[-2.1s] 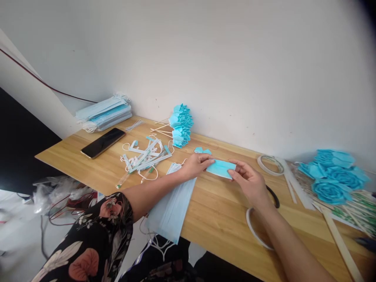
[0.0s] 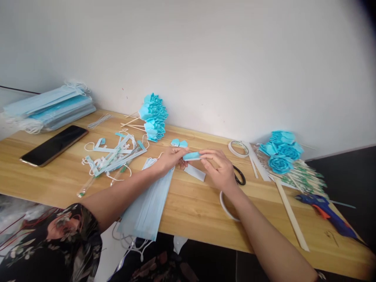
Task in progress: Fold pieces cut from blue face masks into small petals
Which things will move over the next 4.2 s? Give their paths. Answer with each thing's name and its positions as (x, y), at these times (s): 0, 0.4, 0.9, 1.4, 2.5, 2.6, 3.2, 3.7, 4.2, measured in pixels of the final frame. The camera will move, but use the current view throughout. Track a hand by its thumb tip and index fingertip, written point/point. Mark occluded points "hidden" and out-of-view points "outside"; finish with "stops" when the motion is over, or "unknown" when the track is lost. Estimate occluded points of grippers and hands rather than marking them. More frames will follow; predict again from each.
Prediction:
blue and white mask piece: (192, 157) (198, 160) (197, 161) (201, 161) (192, 152) (193, 152) (193, 154) (193, 158) (192, 160)
left hand: (192, 148)/(192, 161) (197, 156)/(199, 155) unknown
right hand: (204, 160)/(199, 160) (207, 156)/(203, 159) (203, 159)/(201, 158) (206, 157)/(203, 160) (208, 157)/(209, 141) (211, 155)/(212, 140) (205, 159)/(202, 158) (204, 162)/(197, 155) (201, 163)/(195, 162)

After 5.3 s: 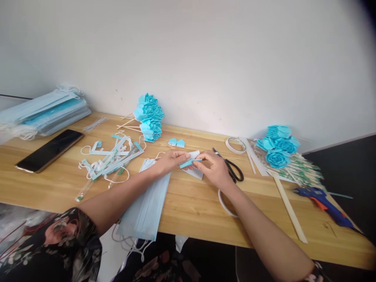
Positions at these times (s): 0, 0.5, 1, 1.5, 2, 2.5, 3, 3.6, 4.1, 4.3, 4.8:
blue and white mask piece: (189, 159) (191, 158) (194, 154) (194, 155) (192, 156) (194, 156) (194, 155) (190, 152) (191, 153) stops
left hand: (194, 155)/(195, 165) (197, 165)/(198, 158) (190, 154)/(190, 143) (191, 154)/(185, 161) (191, 155)/(185, 161) (192, 155)/(186, 162) (194, 156)/(187, 165) (190, 150)/(184, 159) (193, 154)/(186, 163) stops
right hand: (195, 161)/(196, 162) (196, 162)/(198, 149) (194, 163)/(192, 154) (194, 162)/(194, 162) (199, 157)/(200, 166) (193, 162)/(197, 167) (194, 162)/(196, 167) (199, 164)/(193, 148) (196, 163)/(189, 163) (197, 163)/(189, 163) (199, 160)/(198, 147)

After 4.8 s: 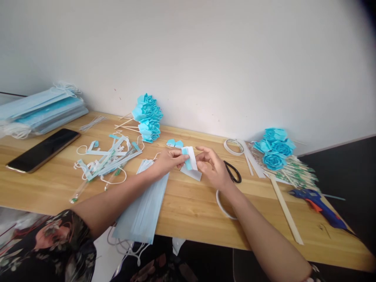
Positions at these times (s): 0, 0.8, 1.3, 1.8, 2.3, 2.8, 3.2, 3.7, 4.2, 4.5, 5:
right hand: (197, 161)/(196, 148) (196, 164)/(187, 161) (195, 162)/(193, 161) (197, 159)/(198, 160) (196, 159)/(195, 150) (195, 160)/(192, 151) (193, 163)/(191, 154) (197, 157)/(193, 156) (195, 160)/(192, 154) (193, 162)/(192, 155) (196, 159)/(195, 155)

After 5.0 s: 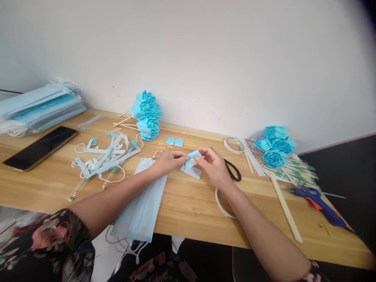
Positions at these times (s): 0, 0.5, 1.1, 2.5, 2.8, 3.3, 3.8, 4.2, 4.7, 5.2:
blue and white mask piece: (192, 158) (190, 149) (189, 151) (191, 152) (190, 152) (195, 152) (193, 160) (193, 162) (191, 162) (189, 161)
left hand: (191, 157)/(185, 165) (189, 150)/(186, 157) (193, 156)/(191, 155) (190, 158)/(189, 167) (192, 159)/(188, 163) (192, 157)/(190, 162) (191, 161)/(185, 167) (192, 161)/(186, 169) (192, 158)/(185, 167) (192, 155)/(186, 164)
right hand: (195, 157)/(195, 153) (196, 158)/(198, 153) (192, 160)/(194, 155) (197, 157)/(197, 151) (196, 158)/(197, 148) (192, 161)/(199, 140) (196, 159)/(196, 157) (195, 158)/(194, 157) (195, 158)/(195, 157) (197, 159)/(190, 158)

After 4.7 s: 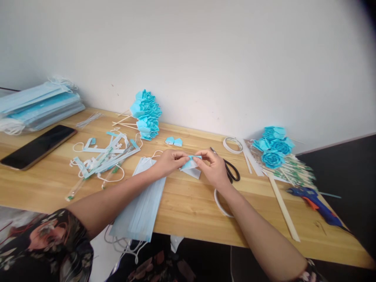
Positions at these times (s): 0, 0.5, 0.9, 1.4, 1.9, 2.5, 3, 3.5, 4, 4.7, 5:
blue and white mask piece: (190, 162) (188, 161) (187, 160) (188, 159) (189, 160) (191, 153) (192, 153) (192, 153) (192, 154) stops
left hand: (192, 158)/(185, 167) (192, 154)/(186, 164) (190, 152)/(186, 160) (191, 153)/(186, 161) (192, 156)/(187, 161) (190, 154)/(187, 158) (190, 155)/(187, 160) (189, 157)/(186, 162) (188, 156)/(184, 163) (188, 154)/(186, 163) (191, 154)/(188, 162)
right hand: (195, 158)/(195, 157) (197, 159)/(189, 158) (198, 159)/(190, 157) (195, 156)/(192, 162) (191, 162)/(192, 166) (199, 155)/(199, 150) (195, 158)/(196, 160) (196, 158)/(197, 161) (197, 154)/(193, 157) (195, 156)/(197, 160) (194, 157)/(196, 162)

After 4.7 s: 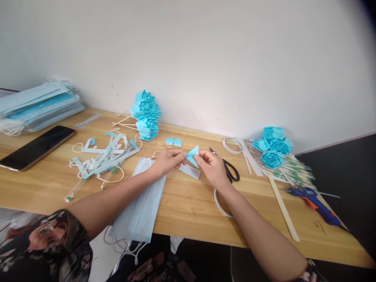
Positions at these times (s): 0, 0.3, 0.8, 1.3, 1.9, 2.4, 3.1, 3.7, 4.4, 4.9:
left hand: (188, 154)/(186, 163) (191, 155)/(188, 162) (192, 156)/(185, 161) (189, 155)/(187, 161) (188, 158)/(185, 164) (189, 158)/(186, 163) (191, 158)/(186, 164) (191, 162)/(186, 166) (193, 158)/(186, 163) (190, 153)/(183, 158)
right hand: (195, 157)/(196, 161) (194, 158)/(196, 162) (191, 162)/(188, 160) (192, 160)/(190, 161) (191, 161)/(191, 162) (195, 156)/(196, 160) (196, 157)/(194, 161) (203, 150)/(200, 155) (193, 160)/(196, 165) (195, 159)/(195, 166)

